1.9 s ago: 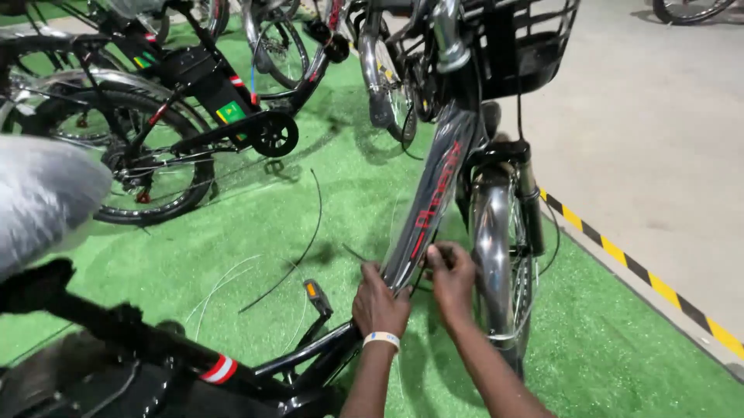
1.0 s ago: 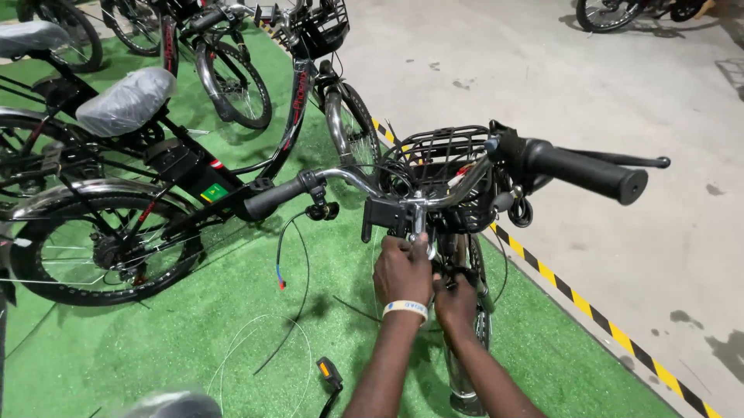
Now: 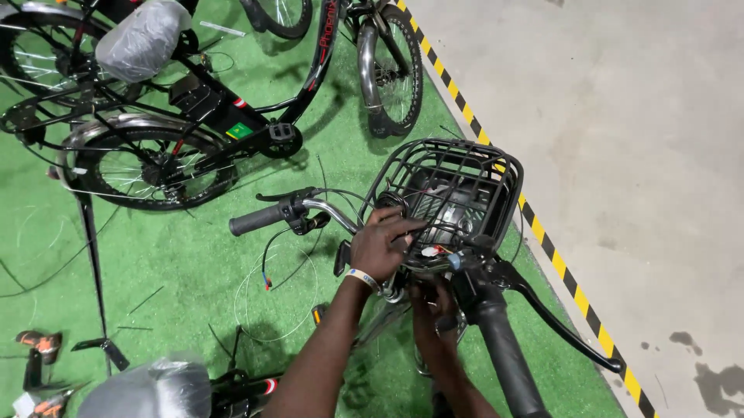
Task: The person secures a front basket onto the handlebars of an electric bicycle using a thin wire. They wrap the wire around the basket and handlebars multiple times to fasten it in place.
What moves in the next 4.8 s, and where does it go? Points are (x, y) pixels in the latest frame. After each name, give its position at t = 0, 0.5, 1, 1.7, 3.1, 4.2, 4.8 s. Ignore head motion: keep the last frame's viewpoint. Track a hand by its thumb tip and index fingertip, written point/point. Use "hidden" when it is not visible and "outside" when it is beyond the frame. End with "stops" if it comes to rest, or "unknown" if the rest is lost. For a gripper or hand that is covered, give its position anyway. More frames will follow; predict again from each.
thin silver wire: hidden hidden hidden (500, 202) (510, 199) (491, 192) (509, 184)
left hand: (409, 237)/(422, 221) (406, 231)/(421, 220) (415, 249)/(415, 227) (489, 214)/(493, 191) (503, 216)/(503, 206) (494, 194)/(480, 193) (491, 191)/(498, 189)
right hand: (415, 288)/(419, 276) (357, 338)/(365, 322) (460, 219)/(464, 219) (508, 212)/(507, 197) (527, 186)/(527, 177) (517, 207)/(505, 189) (523, 187)/(509, 178)

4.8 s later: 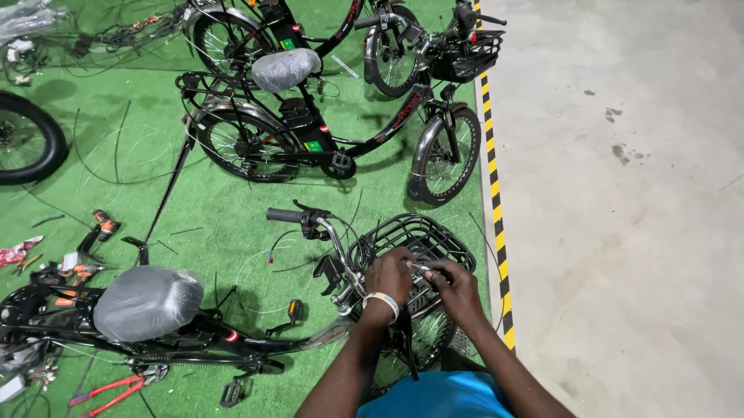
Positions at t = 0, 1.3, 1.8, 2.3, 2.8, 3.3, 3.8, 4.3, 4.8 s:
thin silver wire: (421, 267) (414, 270) (421, 267) (413, 259) (438, 281) (417, 267) (428, 271) (420, 276) (421, 249)
left hand: (409, 266)/(415, 267) (412, 268)/(407, 267) (412, 269)/(405, 267) (409, 264)/(404, 262) (406, 264)/(399, 260) (405, 263)/(405, 259) (424, 275)/(420, 266) (412, 280)/(416, 275) (390, 267)/(385, 263)
right hand: (427, 273)/(422, 264) (442, 273)/(438, 270) (446, 255)/(438, 255) (416, 278)/(417, 267) (477, 237)/(478, 241) (431, 265)/(426, 260) (433, 260)/(427, 265) (418, 289)/(427, 295) (480, 207)/(471, 235)

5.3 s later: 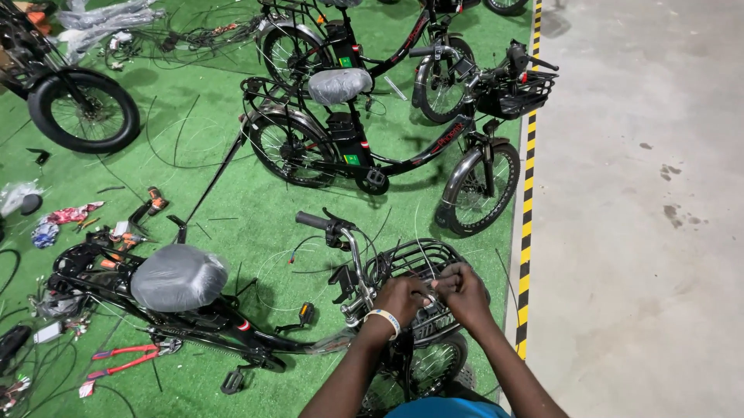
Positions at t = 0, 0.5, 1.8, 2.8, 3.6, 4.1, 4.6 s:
thin silver wire: (431, 282) (423, 292) (420, 287) (424, 286) (454, 266) (418, 286) (417, 280)
left hand: (426, 301)/(428, 298) (420, 293)/(421, 292) (416, 289)/(415, 288) (422, 295)/(424, 296) (409, 291)/(414, 284) (412, 293)/(415, 286) (422, 289)/(411, 289)
right hand: (439, 290)/(443, 276) (435, 294)/(430, 288) (425, 303)/(425, 311) (424, 289)/(427, 279) (538, 218)/(507, 241) (425, 297)/(430, 267) (422, 280)/(417, 282)

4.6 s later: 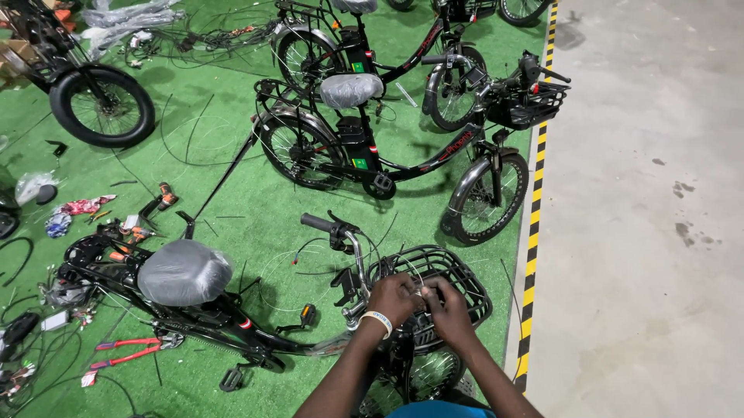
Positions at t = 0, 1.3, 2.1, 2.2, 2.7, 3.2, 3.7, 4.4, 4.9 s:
thin silver wire: (420, 287) (425, 296) (446, 298) (440, 294) (415, 286) (423, 295) (421, 295) (439, 294) (435, 292)
left hand: (424, 295)/(413, 296) (420, 297)/(420, 296) (399, 277)/(398, 284) (403, 275)/(403, 284) (421, 287)/(417, 290) (399, 277)/(409, 278) (413, 307)/(425, 284) (407, 294)/(410, 283) (405, 290)/(418, 281)
right hand: (424, 287)/(419, 288) (432, 295)/(428, 293) (454, 301)/(490, 306) (446, 301)/(490, 289) (426, 291)/(421, 281) (427, 295)/(427, 286) (426, 298)/(428, 291) (480, 288)/(477, 276) (453, 298)/(461, 296)

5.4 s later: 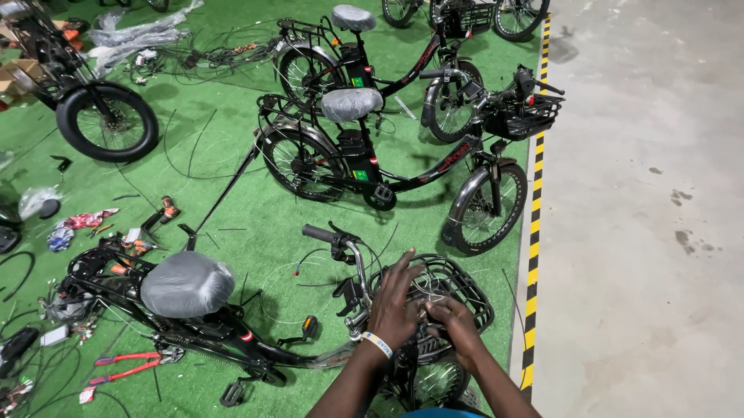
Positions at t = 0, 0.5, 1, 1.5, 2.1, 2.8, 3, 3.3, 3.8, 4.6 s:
thin silver wire: (428, 290) (435, 299) (433, 318) (444, 321) (438, 280) (416, 268) (421, 260) (440, 261) (406, 285) (402, 289)
left hand: (411, 302)/(425, 265) (415, 314)/(434, 301) (452, 342)/(442, 283) (445, 363)/(452, 301) (379, 281)/(390, 286) (404, 226)/(392, 215) (399, 284)/(383, 255) (436, 317)/(425, 275) (364, 284)/(365, 284) (378, 289)/(306, 271)
right hand: (429, 306)/(427, 307) (449, 292)/(444, 287) (448, 303)/(441, 298) (456, 303)/(455, 300) (536, 254)/(486, 254) (415, 293)/(419, 282) (434, 262)/(437, 234) (428, 254)/(414, 247) (442, 253)/(434, 283) (455, 247)/(436, 248)

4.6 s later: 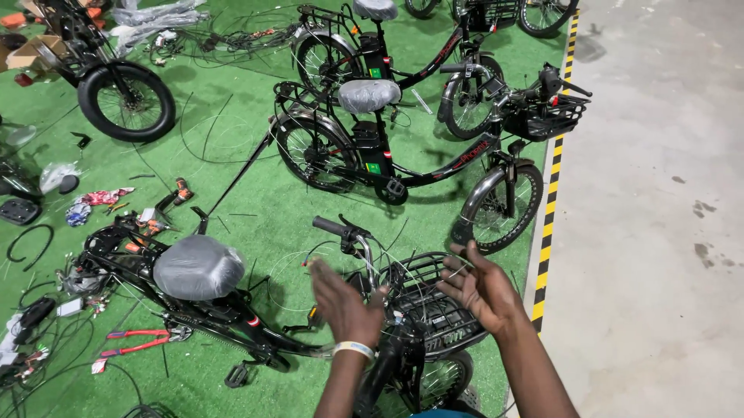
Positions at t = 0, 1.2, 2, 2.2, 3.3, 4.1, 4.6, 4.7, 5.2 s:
thin silver wire: (413, 284) (407, 282) (435, 277) (450, 266) (443, 295) (452, 295) (470, 283) (480, 280) (463, 268)
left hand: (389, 283)/(317, 261) (358, 230)/(363, 224) (439, 294)/(425, 262) (422, 274)/(426, 272) (422, 290)/(426, 283) (431, 309)/(433, 281) (436, 303)/(440, 299) (438, 298)/(441, 299) (404, 189)/(403, 187)
right hand: (471, 245)/(450, 245) (401, 307)/(398, 308) (451, 248)/(438, 240) (461, 247)/(454, 227) (421, 287)/(414, 276) (450, 260)/(433, 274) (457, 273)/(455, 271) (465, 265)/(463, 263) (423, 290)/(417, 286)

